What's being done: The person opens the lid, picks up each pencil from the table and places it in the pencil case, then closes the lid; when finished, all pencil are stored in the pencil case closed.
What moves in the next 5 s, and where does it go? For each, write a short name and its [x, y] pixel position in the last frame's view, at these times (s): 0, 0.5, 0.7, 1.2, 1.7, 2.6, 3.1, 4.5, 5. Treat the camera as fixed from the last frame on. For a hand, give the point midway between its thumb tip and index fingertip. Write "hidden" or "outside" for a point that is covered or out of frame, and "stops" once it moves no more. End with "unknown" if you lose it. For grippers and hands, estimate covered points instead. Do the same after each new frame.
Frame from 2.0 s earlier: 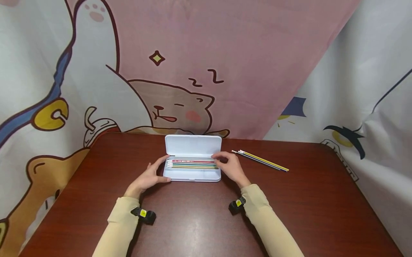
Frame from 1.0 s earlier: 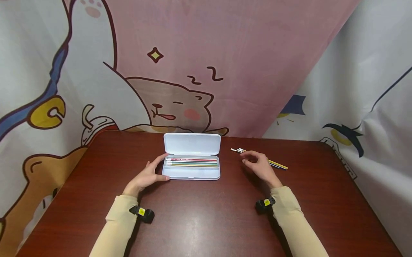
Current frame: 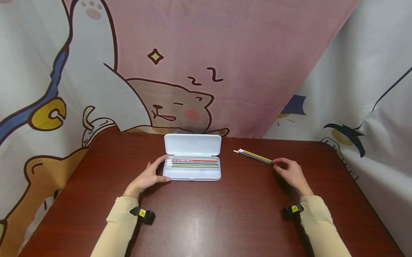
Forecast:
black pencil: [257, 159] [259, 160] [260, 161] [258, 162] [252, 159] [237, 163] [215, 162] [193, 163] [192, 164]
right hand: [279, 164] [284, 167] [283, 168] [283, 167] [278, 164] [257, 166] [239, 165] [216, 163] [221, 160]

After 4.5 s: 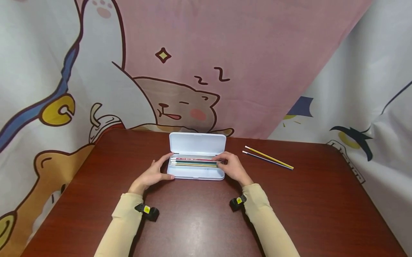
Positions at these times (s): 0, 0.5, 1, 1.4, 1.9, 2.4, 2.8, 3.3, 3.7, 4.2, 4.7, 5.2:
blue pencil: [267, 160] [267, 160] [267, 160] [267, 160] [267, 160] [267, 160] [267, 160] [265, 170] [265, 170] [262, 168] [257, 165] [247, 164]
right hand: [220, 162] [225, 160] [240, 157] [254, 157] [267, 160] [276, 163] [281, 164] [281, 170] [281, 172] [278, 172] [271, 169] [262, 168]

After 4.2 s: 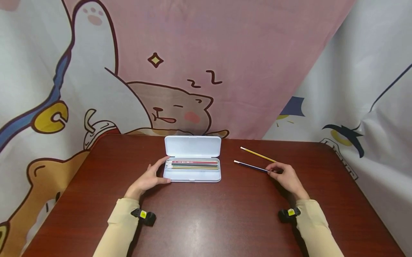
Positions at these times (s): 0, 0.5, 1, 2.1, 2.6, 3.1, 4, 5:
blue pencil: [257, 168] [252, 166] [242, 165] [212, 160] [198, 160] [190, 163] stops
right hand: [273, 172] [266, 169] [257, 168] [224, 162] [214, 161] [205, 164] [211, 164] [239, 162]

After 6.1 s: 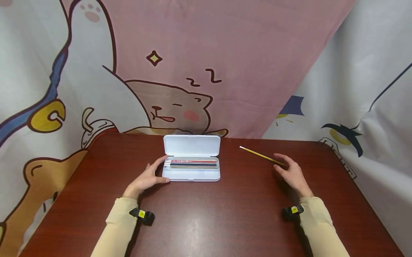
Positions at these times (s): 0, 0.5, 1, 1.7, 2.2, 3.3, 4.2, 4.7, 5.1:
yellow pencil: [263, 156] [265, 157] [264, 159] [262, 163] [258, 165] [240, 168] [217, 165] [200, 164] [193, 164]
right hand: [280, 161] [281, 163] [279, 165] [279, 169] [276, 170] [256, 170] [231, 166] [216, 165] [210, 165]

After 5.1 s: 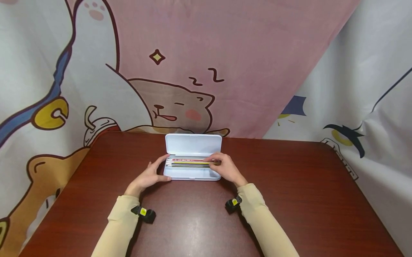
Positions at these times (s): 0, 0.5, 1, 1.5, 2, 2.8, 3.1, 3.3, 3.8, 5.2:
white pencil case: [193, 158] [193, 158] [193, 158] [193, 159] [193, 159] [192, 161] [193, 162] [193, 162] [196, 161] [198, 168]
right hand: [212, 164] [209, 165] [215, 160] [227, 143] [221, 141] [224, 147] [224, 148] [225, 148] [229, 147] [227, 172]

